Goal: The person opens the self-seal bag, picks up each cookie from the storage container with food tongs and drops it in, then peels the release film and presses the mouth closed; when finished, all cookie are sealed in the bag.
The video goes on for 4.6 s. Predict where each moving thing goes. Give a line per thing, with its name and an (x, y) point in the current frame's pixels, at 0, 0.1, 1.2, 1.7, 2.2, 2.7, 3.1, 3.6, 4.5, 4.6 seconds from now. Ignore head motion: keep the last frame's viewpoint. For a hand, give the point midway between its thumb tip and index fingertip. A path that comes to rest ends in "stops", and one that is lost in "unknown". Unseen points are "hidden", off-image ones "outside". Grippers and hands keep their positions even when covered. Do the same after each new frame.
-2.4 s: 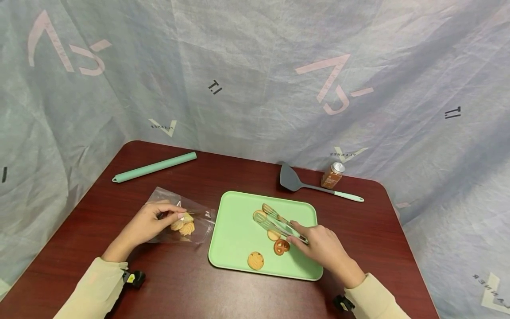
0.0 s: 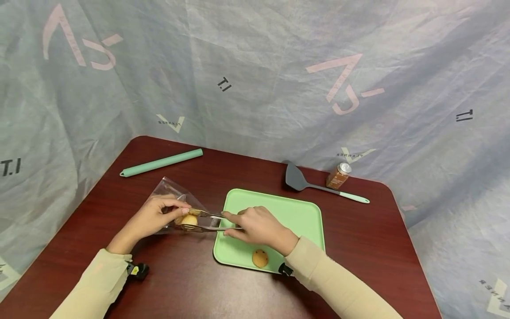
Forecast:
metal food tongs: (216, 222) (216, 222) (224, 222) (231, 217) (268, 221) (314, 248) (319, 256) (320, 254) (324, 242) (324, 242)
brown pretzel-shaped cookie: (285, 246) (285, 246) (285, 246) (285, 246) (285, 246) (285, 246) (285, 246) (287, 244) (295, 227) (295, 227)
right hand: (226, 225) (226, 225) (232, 224) (238, 220) (270, 223) (319, 250) (324, 257) (325, 256) (331, 244) (332, 245)

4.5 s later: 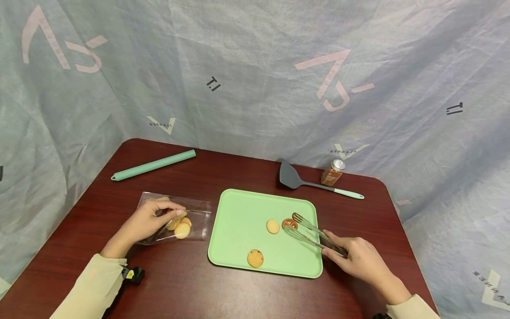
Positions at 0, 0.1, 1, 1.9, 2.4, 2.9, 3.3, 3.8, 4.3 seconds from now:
metal food tongs: (319, 239) (319, 239) (319, 234) (315, 228) (316, 228) (314, 228) (315, 228) (310, 224) (265, 225)
brown pretzel-shaped cookie: (289, 225) (289, 225) (288, 219) (287, 216) (287, 215) (287, 216) (287, 215) (281, 213) (234, 216)
right hand: (326, 241) (327, 242) (326, 238) (321, 233) (322, 232) (320, 233) (321, 233) (316, 230) (272, 228)

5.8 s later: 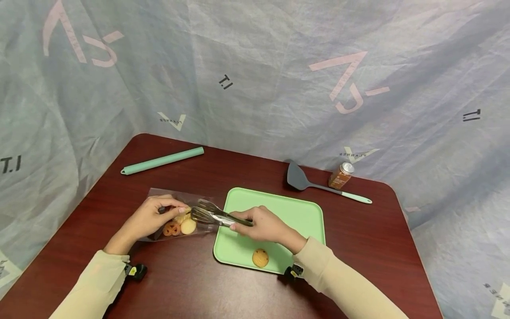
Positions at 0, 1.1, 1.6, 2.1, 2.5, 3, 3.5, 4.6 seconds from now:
metal food tongs: (225, 218) (318, 242) (314, 238) (319, 235) (315, 234) (314, 232) (316, 233) (309, 229)
plain round cookie: (279, 227) (279, 227) (280, 224) (283, 218) (283, 218) (284, 217) (285, 218) (280, 216)
right hand: (232, 223) (324, 246) (320, 241) (325, 238) (320, 237) (319, 236) (321, 236) (314, 233)

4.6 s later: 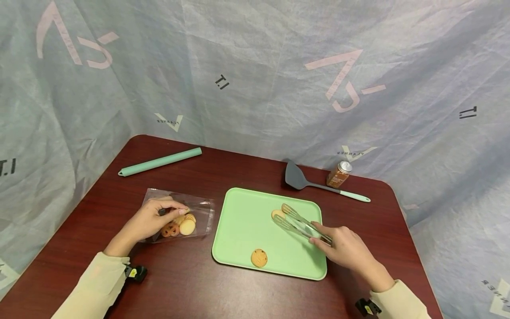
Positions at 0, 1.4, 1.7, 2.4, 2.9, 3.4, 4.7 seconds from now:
metal food tongs: (307, 229) (236, 224) (223, 220) (215, 223) (244, 233) (291, 251) (302, 233)
plain round cookie: (278, 215) (208, 219) (197, 215) (193, 215) stops
round chocolate chip cookie: (259, 258) (259, 258) (259, 258) (259, 258) (259, 258) (259, 258) (274, 228)
right hand: (312, 232) (246, 227) (230, 224) (224, 224) (254, 233) (299, 254) (307, 237)

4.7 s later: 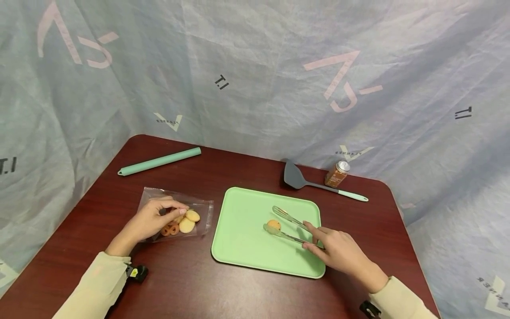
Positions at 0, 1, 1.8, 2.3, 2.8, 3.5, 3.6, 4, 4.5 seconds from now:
metal food tongs: (301, 232) (305, 234) (305, 234) (305, 233) (298, 229) (245, 225) (237, 223) (224, 221) (216, 220)
round chocolate chip cookie: (273, 227) (275, 222) (275, 221) (275, 221) (267, 218) (215, 218) (209, 218) (195, 215) (188, 214)
right hand: (305, 236) (311, 237) (312, 236) (312, 236) (304, 233) (254, 227) (248, 226) (232, 224) (223, 223)

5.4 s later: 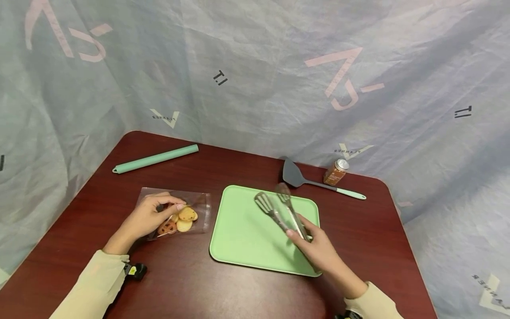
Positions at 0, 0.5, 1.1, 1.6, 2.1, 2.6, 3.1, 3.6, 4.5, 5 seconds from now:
metal food tongs: (288, 220) (349, 241) (345, 242) stops
left hand: (186, 206) (188, 207) (186, 208) (188, 207) (188, 208) (201, 192) (208, 197) stops
right hand: (294, 221) (354, 234) (355, 238) (344, 240) (277, 228) (237, 213) (221, 205) (211, 201) stops

